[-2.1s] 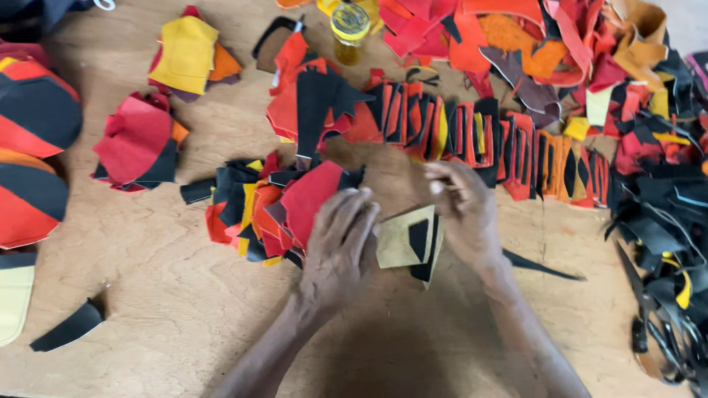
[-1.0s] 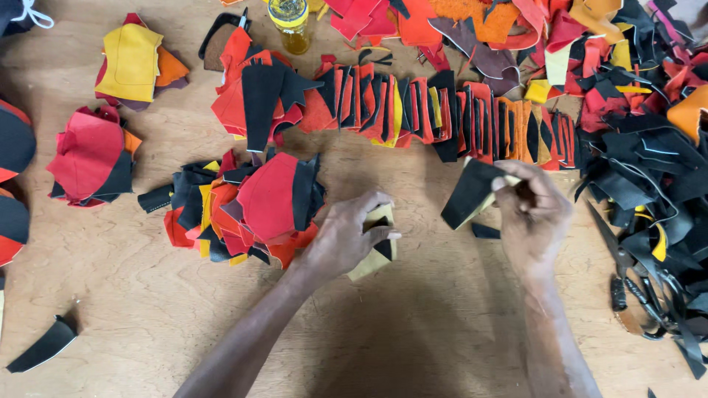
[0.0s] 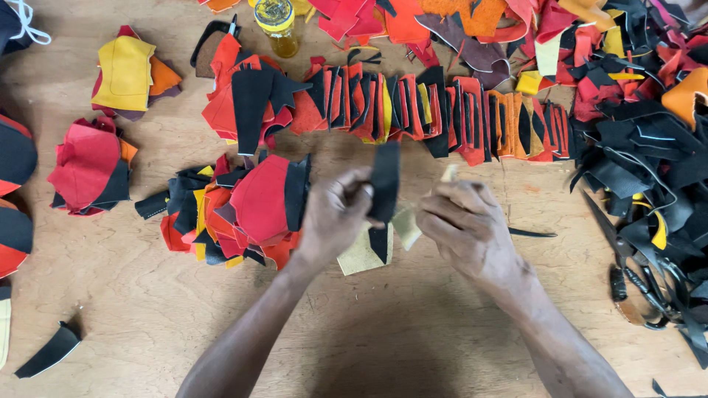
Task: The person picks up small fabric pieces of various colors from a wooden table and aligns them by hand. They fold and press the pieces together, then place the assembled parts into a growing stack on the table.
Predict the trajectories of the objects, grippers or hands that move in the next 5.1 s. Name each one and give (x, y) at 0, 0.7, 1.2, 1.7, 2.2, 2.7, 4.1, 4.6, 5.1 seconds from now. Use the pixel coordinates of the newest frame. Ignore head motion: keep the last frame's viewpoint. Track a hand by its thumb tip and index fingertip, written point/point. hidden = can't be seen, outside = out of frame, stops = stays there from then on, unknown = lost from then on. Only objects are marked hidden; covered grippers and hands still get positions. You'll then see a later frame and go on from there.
cream triangular leather piece: (412, 221) (458, 154) (448, 151) (444, 153) (442, 153) (440, 153) (457, 197) (447, 179) (452, 185)
black four-sided leather piece: (384, 182) (407, 153) (403, 167) (402, 167) (402, 166) (400, 167) (413, 200) (409, 191) (411, 193)
left hand: (371, 189)/(382, 176) (411, 146)/(416, 110) (409, 138)/(416, 118) (408, 135)/(415, 114) (410, 135)/(415, 113) (411, 136)/(415, 112) (418, 159)/(427, 154) (421, 154)/(429, 142) (417, 171)/(427, 133)
right hand: (426, 221)/(423, 215) (460, 148)/(477, 118) (450, 139)/(464, 109) (446, 141)/(459, 112) (445, 141)/(457, 113) (444, 141)/(456, 115) (438, 155)/(438, 144) (437, 154)/(439, 136) (437, 164)/(441, 141)

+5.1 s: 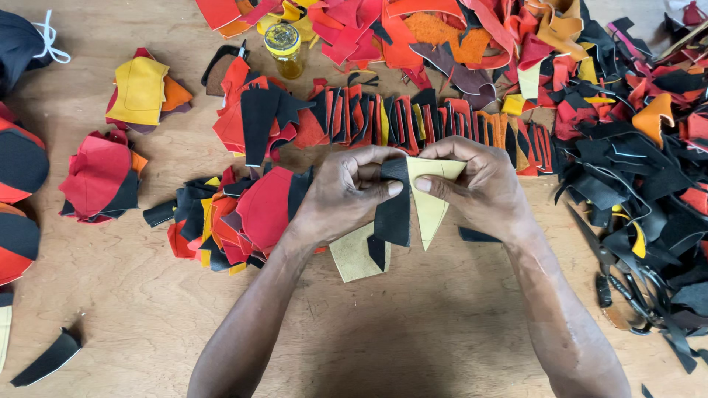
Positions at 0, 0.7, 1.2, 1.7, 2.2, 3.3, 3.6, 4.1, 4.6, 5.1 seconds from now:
cream triangular leather piece: (429, 197) (398, 126) (399, 151) (400, 157) (393, 164) (395, 153) (395, 153) (396, 151) (394, 153) (392, 157)
black four-sided leather piece: (394, 205) (425, 164) (439, 160) (436, 161) (430, 161) (438, 150) (437, 151) (437, 152) (435, 152) (430, 156)
left hand: (401, 190)/(408, 157) (393, 161)/(370, 147) (405, 186)/(396, 165) (411, 194)/(403, 165) (413, 197)/(403, 167) (408, 188)/(399, 161) (406, 187)/(401, 159) stops
right hand: (418, 183)/(420, 163) (448, 177)/(476, 109) (430, 179)/(442, 130) (425, 192)/(428, 143) (422, 195)/(424, 154) (419, 185)/(426, 142) (417, 184)/(426, 147) (420, 183)/(425, 148) (417, 180)/(423, 150) (412, 185)/(417, 154)

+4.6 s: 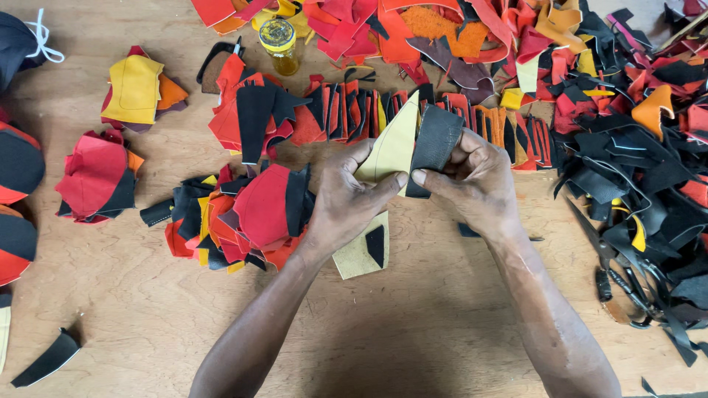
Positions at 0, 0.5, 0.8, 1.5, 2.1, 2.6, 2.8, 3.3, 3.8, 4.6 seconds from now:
cream triangular leather piece: (394, 148) (391, 152) (392, 155) (392, 166) (386, 198) (383, 198) (383, 199) (380, 205) (388, 204) (391, 191)
black four-sided leather piece: (435, 147) (430, 151) (428, 158) (424, 171) (420, 189) (416, 189) (416, 190) (411, 194) (415, 196) (420, 188)
left hand: (405, 177)/(401, 152) (404, 181)/(405, 153) (400, 176)/(401, 154) (399, 179)/(400, 146) (397, 167)/(400, 144) (394, 164)/(398, 145) (392, 160)/(398, 146) (391, 160)/(397, 151) (396, 174)/(400, 158) (398, 179)/(402, 144)
right hand: (417, 176)/(423, 145) (412, 180)/(417, 149) (413, 182)/(415, 152) (414, 182)/(422, 166) (418, 171)/(422, 144) (417, 167)/(419, 147) (416, 167)/(418, 149) (412, 170)/(412, 154) (415, 166)/(415, 159) (422, 168)/(419, 162)

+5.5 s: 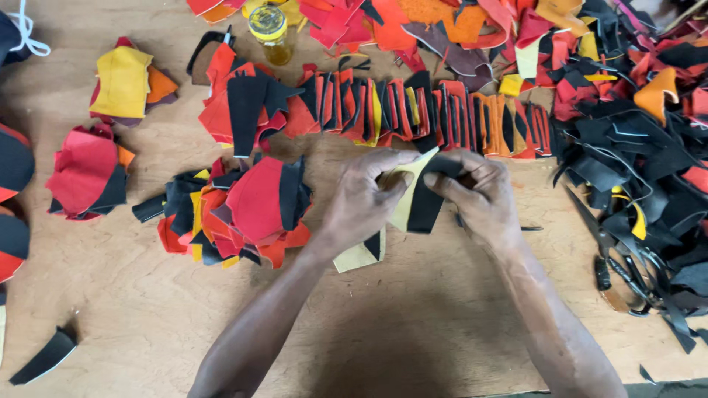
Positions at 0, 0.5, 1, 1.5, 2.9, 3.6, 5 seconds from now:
cream triangular leather piece: (405, 190) (409, 210) (412, 214) (412, 214) (412, 214) (412, 214) (423, 206)
black four-sided leather piece: (429, 197) (451, 250) (417, 240) (417, 240) (417, 240) (417, 240) (428, 234)
long tapered black leather strip: (527, 229) (486, 226) (434, 237) (464, 239) (391, 238) (402, 237) (526, 223)
left hand: (414, 179)/(420, 156) (429, 256)/(448, 233) (453, 317)/(443, 262) (447, 315)/(444, 266) (452, 325)/(440, 274) (458, 327)/(447, 272) (419, 226)/(402, 203)
right hand: (427, 183)/(427, 177) (484, 235)/(495, 221) (450, 234)/(446, 230) (464, 234)/(468, 230) (405, 236)/(409, 233) (417, 234)/(420, 231) (436, 231)/(443, 216)

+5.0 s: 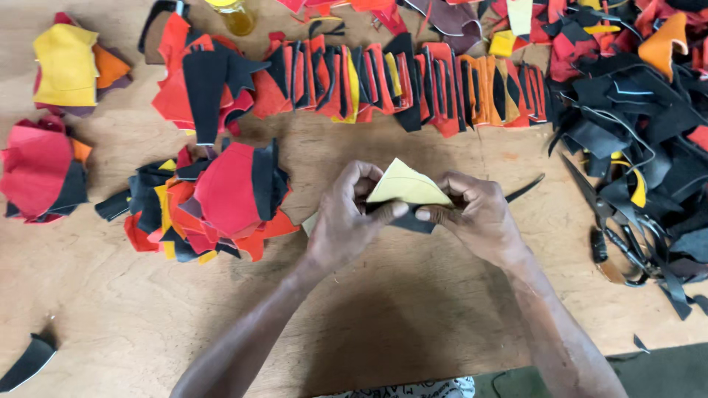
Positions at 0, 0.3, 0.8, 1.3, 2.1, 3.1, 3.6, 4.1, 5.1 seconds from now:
cream triangular leather piece: (404, 186) (387, 179) (335, 164) (326, 167) (317, 146) (197, 215) stops
black four-sided leather piece: (409, 219) (396, 212) (363, 183) (357, 176) (349, 142) (216, 195) stops
cream four-sided leather piece: (311, 224) (311, 224) (311, 224) (311, 224) (311, 224) (325, 219) (333, 216) (334, 222) (341, 221)
small black leather triangle: (355, 222) (355, 222) (355, 222) (355, 222) (355, 222) (355, 222) (355, 222) (357, 212) (412, 156)
left hand: (400, 208)/(380, 184) (371, 203)/(368, 186) (336, 198)/(328, 185) (342, 207)/(330, 180) (352, 223)/(345, 198) (364, 246)/(353, 214) (361, 247)/(337, 190) (363, 249)/(339, 186) (343, 206)/(347, 184)
right hand: (419, 213)/(426, 196) (425, 202)/(422, 183) (406, 193)/(412, 149) (372, 182)/(389, 140) (372, 159)/(381, 123) (273, 198)/(277, 138) (378, 198)/(366, 171) (379, 218)/(347, 210) (421, 163)/(421, 146)

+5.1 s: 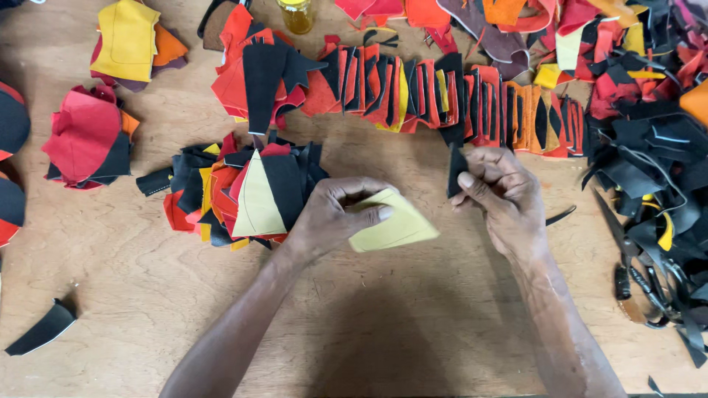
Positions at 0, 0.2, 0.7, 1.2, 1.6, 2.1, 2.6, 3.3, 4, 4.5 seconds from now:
cream four-sided leather piece: (392, 223) (392, 215) (427, 195) (408, 221) (409, 225) (404, 229) (397, 231) (397, 229) (399, 228) (406, 238)
small black leather triangle: (456, 171) (450, 171) (459, 166) (443, 180) (437, 186) (433, 191) (430, 191) (428, 193) (427, 196) (434, 201)
left hand: (387, 210)/(392, 190) (393, 202)/(401, 182) (404, 172)/(399, 151) (403, 180)/(416, 164) (405, 186)/(417, 164) (402, 183)/(418, 166) (398, 185)/(416, 167) (401, 187)/(417, 167) (397, 186)/(413, 168) (401, 190)/(416, 164)
right hand: (467, 179)/(468, 163) (463, 179)/(461, 157) (472, 175)/(470, 157) (451, 182)/(452, 153) (442, 185)/(448, 151) (434, 184)/(439, 153) (431, 185)/(435, 154) (429, 185)/(434, 155) (428, 187)/(429, 157) (430, 186)/(426, 172)

